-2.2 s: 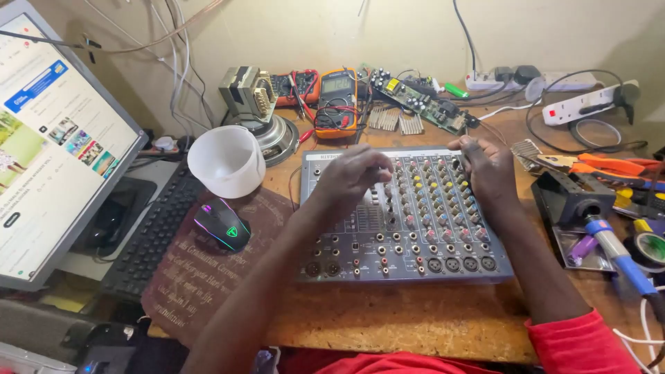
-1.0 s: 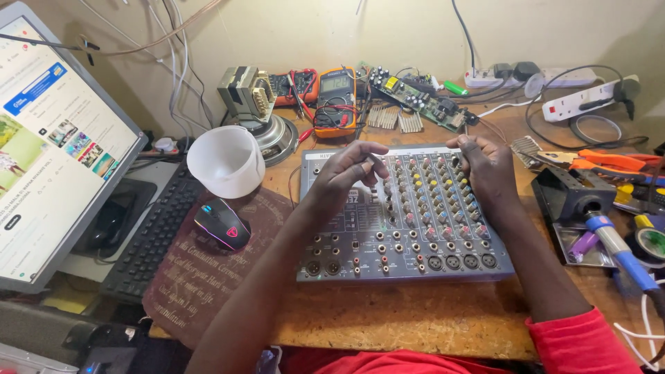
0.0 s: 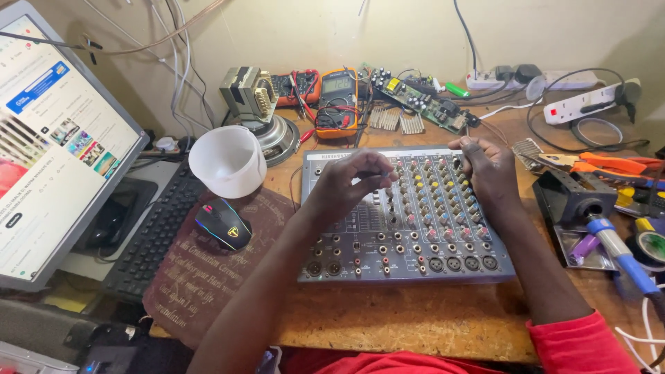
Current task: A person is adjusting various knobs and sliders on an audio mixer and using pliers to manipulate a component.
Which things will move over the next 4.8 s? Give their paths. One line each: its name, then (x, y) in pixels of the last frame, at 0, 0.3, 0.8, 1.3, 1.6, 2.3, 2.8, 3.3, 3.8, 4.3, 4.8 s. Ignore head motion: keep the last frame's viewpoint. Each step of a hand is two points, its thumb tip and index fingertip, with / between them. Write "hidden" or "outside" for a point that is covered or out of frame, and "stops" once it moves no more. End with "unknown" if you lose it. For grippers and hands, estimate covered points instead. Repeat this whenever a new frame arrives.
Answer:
left hand: (391, 182)/(393, 170) (389, 177)/(396, 167) (388, 192)/(390, 188) (394, 192)/(393, 195) (395, 194)/(392, 193) (397, 198)/(383, 198) (394, 198)/(391, 193) (389, 195)/(391, 193) (390, 197)/(386, 196) (392, 200)/(390, 196) (391, 198)/(393, 195)
right hand: (465, 141)/(450, 146) (464, 141)/(449, 146) (465, 141)/(450, 146) (479, 143)/(454, 139) (482, 167)/(458, 145) (470, 153)/(453, 146) (466, 153)/(450, 146) (464, 153)/(449, 150) (456, 157)/(445, 152) (452, 162)/(441, 157) (451, 164)/(440, 159)

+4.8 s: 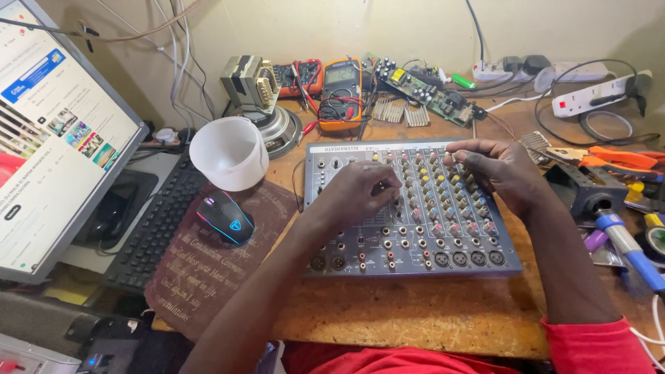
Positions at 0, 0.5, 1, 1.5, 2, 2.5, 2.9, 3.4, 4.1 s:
left hand: (396, 192)/(399, 189) (393, 173)/(391, 172) (442, 166)/(441, 150) (326, 152)/(330, 145) (337, 177)/(340, 177) (338, 179)/(333, 179) (338, 178)/(343, 176) (338, 178)/(334, 173) (340, 168)/(342, 175)
right hand: (458, 157)/(447, 152) (486, 139)/(469, 150) (446, 148)/(434, 153) (497, 175)/(491, 178) (496, 187)/(489, 185) (491, 186)/(491, 184) (489, 185)/(490, 185) (486, 187)/(490, 182) (484, 191)/(491, 181)

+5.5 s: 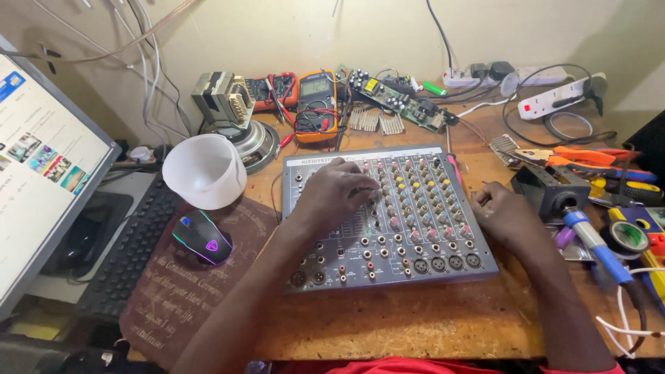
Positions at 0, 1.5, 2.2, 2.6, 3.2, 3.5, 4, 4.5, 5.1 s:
left hand: (376, 193)/(378, 187) (373, 189)/(378, 188) (350, 178)/(366, 165) (385, 201)/(389, 179) (371, 193)/(373, 183) (372, 193)/(374, 180) (371, 192)/(373, 180) (363, 190)/(370, 187) (376, 197)/(373, 185)
right hand: (469, 203)/(475, 211) (438, 179)/(419, 160) (427, 170)/(404, 160) (376, 184)/(393, 218) (418, 183)/(393, 156) (420, 187)/(395, 150) (404, 184)/(394, 149) (391, 202)/(388, 145) (392, 196)/(383, 154)

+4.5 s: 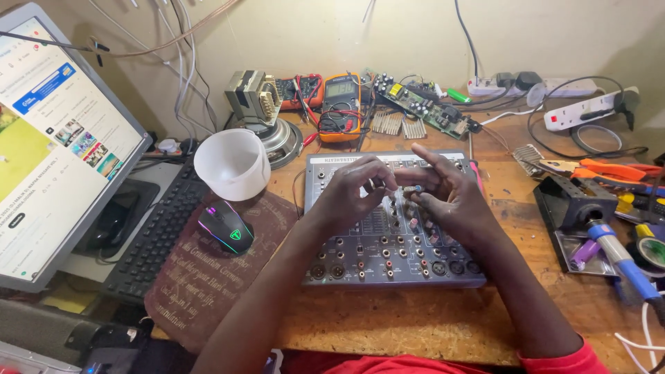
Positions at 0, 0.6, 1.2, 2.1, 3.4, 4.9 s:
left hand: (388, 189)/(395, 186) (401, 196)/(398, 184) (386, 193)/(397, 190) (393, 183)/(398, 176) (397, 169)/(392, 168) (388, 179)/(380, 184)
right hand: (415, 202)/(414, 147) (416, 196)/(409, 156) (461, 147)/(441, 152) (442, 160)/(429, 170) (442, 161)/(430, 171) (506, 145)/(488, 149)

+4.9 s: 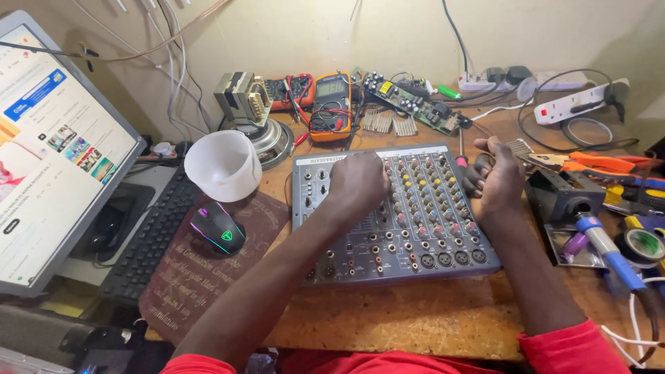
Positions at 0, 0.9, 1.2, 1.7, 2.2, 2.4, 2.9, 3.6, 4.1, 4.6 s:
white plastic cup: (223, 166) (223, 166) (223, 166) (223, 166) (223, 166) (223, 166) (223, 166) (223, 166) (226, 169) (219, 179)
left hand: (377, 177)/(369, 182) (380, 171)/(375, 172) (380, 177)/(369, 176) (385, 181)/(375, 176) (369, 148)/(368, 151) (356, 144)/(368, 137) (374, 169)/(378, 168) (327, 128)/(333, 128) (222, 154)/(226, 156) (238, 177)/(235, 179)
right hand: (489, 140)/(473, 145) (492, 143)/(475, 148) (482, 144)/(466, 150) (479, 142)/(464, 151) (478, 146)/(463, 155) (477, 145)/(463, 153) (475, 145)/(462, 153) (474, 144)/(459, 153) (319, 112)/(319, 119) (189, 142)/(186, 146)

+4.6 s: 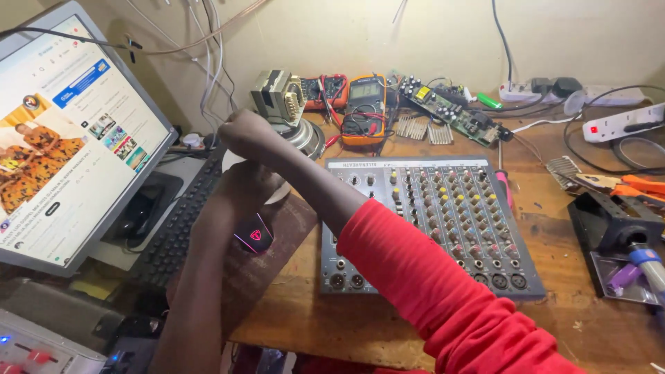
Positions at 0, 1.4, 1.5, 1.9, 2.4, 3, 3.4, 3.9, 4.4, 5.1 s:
white plastic cup: (257, 175) (275, 174) stops
left hand: (276, 174)/(271, 176) (432, 176)/(434, 176) (437, 174)/(434, 175) (434, 143)/(422, 149) (416, 156)/(417, 156) (424, 186)/(430, 188) (411, 136)/(422, 131) (390, 137)/(395, 142) (412, 157)/(414, 160) (429, 200)/(435, 195)
right hand: (227, 134)/(223, 139) (472, 167)/(472, 156) (462, 172)/(463, 160) (421, 185)/(434, 184) (430, 166)/(445, 172) (482, 139)/(471, 140) (447, 164)/(445, 162) (422, 196)/(441, 201) (476, 143)/(487, 164) (470, 142)/(460, 145)

